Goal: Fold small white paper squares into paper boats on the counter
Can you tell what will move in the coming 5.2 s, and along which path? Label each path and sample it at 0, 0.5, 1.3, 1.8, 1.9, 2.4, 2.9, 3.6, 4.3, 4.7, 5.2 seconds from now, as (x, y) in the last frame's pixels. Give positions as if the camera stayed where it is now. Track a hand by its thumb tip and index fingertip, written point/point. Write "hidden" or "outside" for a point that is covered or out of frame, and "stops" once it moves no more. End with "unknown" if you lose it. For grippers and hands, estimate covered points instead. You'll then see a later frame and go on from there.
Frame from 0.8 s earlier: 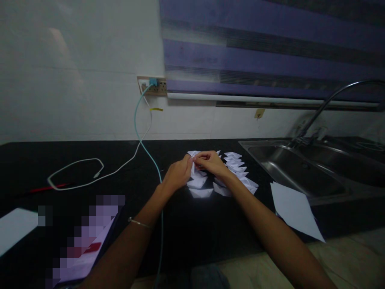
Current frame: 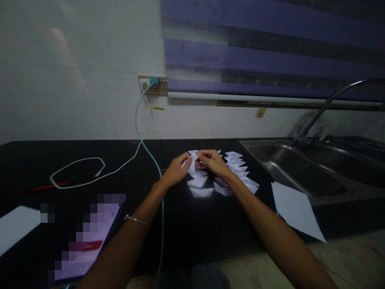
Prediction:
folded white paper piece: (191, 165) (191, 160) (193, 157) (183, 156) (185, 150) (180, 150) (187, 155) (188, 162) stops
left hand: (192, 158)/(192, 164) (191, 156)/(193, 162) (192, 156)/(190, 163) (181, 148)/(182, 154) (185, 149)/(187, 154) (183, 147)/(187, 147) (194, 157)/(190, 157) (195, 164)/(195, 164) (194, 160)/(191, 159) stops
right hand: (196, 155)/(194, 160) (194, 155)/(193, 154) (199, 149)/(199, 150) (193, 159)/(194, 160) (193, 157)/(194, 158) (190, 161)/(189, 166) (198, 154)/(192, 149) (195, 159)/(194, 158) (193, 160)/(192, 157) (195, 159)/(195, 160) (196, 156)/(195, 154)

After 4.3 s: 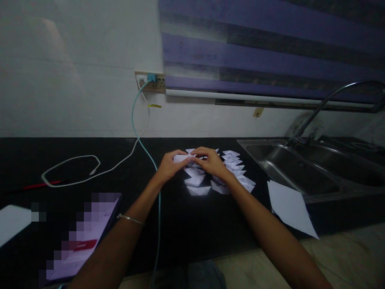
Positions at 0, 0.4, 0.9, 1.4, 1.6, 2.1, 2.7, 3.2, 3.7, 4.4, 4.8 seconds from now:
folded white paper piece: (183, 158) (184, 158) (185, 158) (186, 159) (186, 160) (185, 160) (185, 160) (185, 159) (186, 158) (193, 149) (193, 149)
left hand: (192, 159)/(189, 157) (191, 159)/(190, 158) (190, 157)/(189, 159) (191, 159)/(190, 160) (191, 160)/(191, 159) (192, 158)/(188, 154) (192, 156)/(188, 157) (193, 157)/(190, 157) (192, 155)/(193, 161) (189, 154)/(187, 165) (188, 155)/(189, 157)
right hand: (191, 159)/(189, 155) (193, 157)/(192, 159) (194, 155)/(192, 153) (191, 159)/(191, 158) (191, 160)/(191, 161) (192, 158)/(192, 148) (192, 155)/(190, 157) (191, 157)/(196, 152) (194, 154)/(198, 151) (201, 146)/(207, 145) (202, 146)/(206, 146)

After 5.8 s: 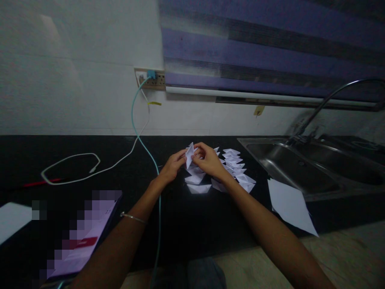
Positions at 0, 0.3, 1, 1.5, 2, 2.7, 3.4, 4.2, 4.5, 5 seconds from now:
folded white paper piece: (189, 154) (190, 151) (190, 154) (189, 154) (188, 158) (191, 158) (194, 160) (191, 154) (188, 162) (189, 149)
left hand: (190, 157)/(194, 151) (192, 158)/(188, 144) (187, 155)/(192, 150) (193, 153)/(193, 161) (194, 161)/(193, 165) (195, 163)/(193, 170) (195, 156)/(194, 172) (187, 149)/(184, 165) (187, 150)/(186, 160) (184, 145)/(180, 157)
right hand: (192, 157)/(191, 150) (193, 157)/(191, 151) (196, 155)/(192, 149) (195, 155)/(188, 150) (194, 150)/(193, 149) (192, 152)/(194, 152) (193, 150)/(193, 154) (196, 149)/(198, 160) (192, 154)/(198, 164) (192, 152)/(195, 145)

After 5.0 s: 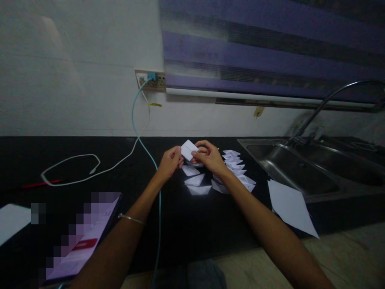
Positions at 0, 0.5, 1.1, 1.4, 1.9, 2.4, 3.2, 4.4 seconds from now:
folded white paper piece: (189, 150) (190, 154) (192, 153) (192, 154) (191, 156) (190, 155) (189, 152) (185, 157)
left hand: (184, 146)/(181, 158) (189, 156)/(185, 150) (190, 156)/(190, 147) (191, 157)/(193, 148) (190, 158)/(185, 155) (187, 158)/(187, 153) (183, 156)/(187, 154) (190, 159)/(192, 165)
right hand: (192, 153)/(195, 147) (195, 151)/(194, 141) (196, 150)/(197, 146) (196, 152)/(198, 149) (194, 156)/(194, 152) (196, 153)/(195, 151) (197, 154)/(195, 151) (195, 158)/(194, 156)

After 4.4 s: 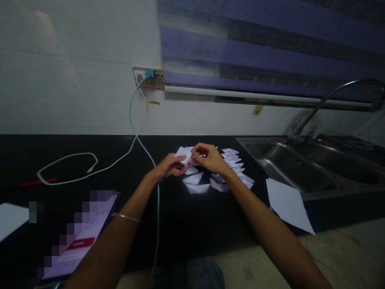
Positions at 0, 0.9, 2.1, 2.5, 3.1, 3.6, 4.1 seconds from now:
folded white paper piece: (183, 156) (186, 157) (190, 160) (189, 160) (190, 159) (189, 157) (188, 149)
left hand: (188, 158)/(190, 164) (192, 162)/(187, 172) (194, 161)/(187, 176) (194, 161)/(190, 172) (190, 154)/(191, 171) (187, 156)/(186, 166) (185, 147)/(186, 144)
right hand: (194, 157)/(192, 154) (190, 158)/(192, 161) (192, 162)/(195, 163) (192, 162)/(194, 164) (193, 159)/(194, 157) (192, 156)/(193, 158) (193, 149)/(193, 147)

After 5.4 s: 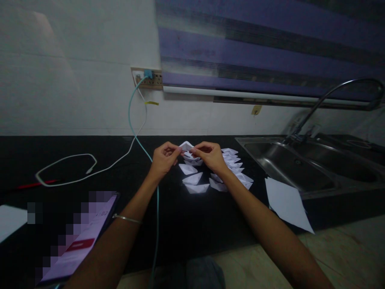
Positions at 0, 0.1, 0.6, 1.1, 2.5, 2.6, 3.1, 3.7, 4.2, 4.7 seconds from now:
folded white paper piece: (186, 148) (186, 148) (186, 151) (184, 152) (188, 156) (188, 157) (184, 162) (185, 157) stops
left hand: (183, 149)/(179, 151) (183, 149)/(178, 152) (185, 148)/(179, 147) (186, 150)/(184, 159) (186, 151)/(182, 168) (186, 152)/(178, 169) (185, 152)/(178, 165) (186, 148)/(182, 158) (187, 149)/(186, 159) (191, 160)/(187, 163)
right hand: (191, 150)/(192, 151) (191, 151)/(192, 152) (189, 153)/(194, 149) (189, 155)/(192, 150) (189, 151)/(194, 167) (190, 150)/(195, 166) (185, 155)/(191, 163) (182, 164)/(186, 161) (183, 164)/(187, 158) (184, 164)/(192, 164)

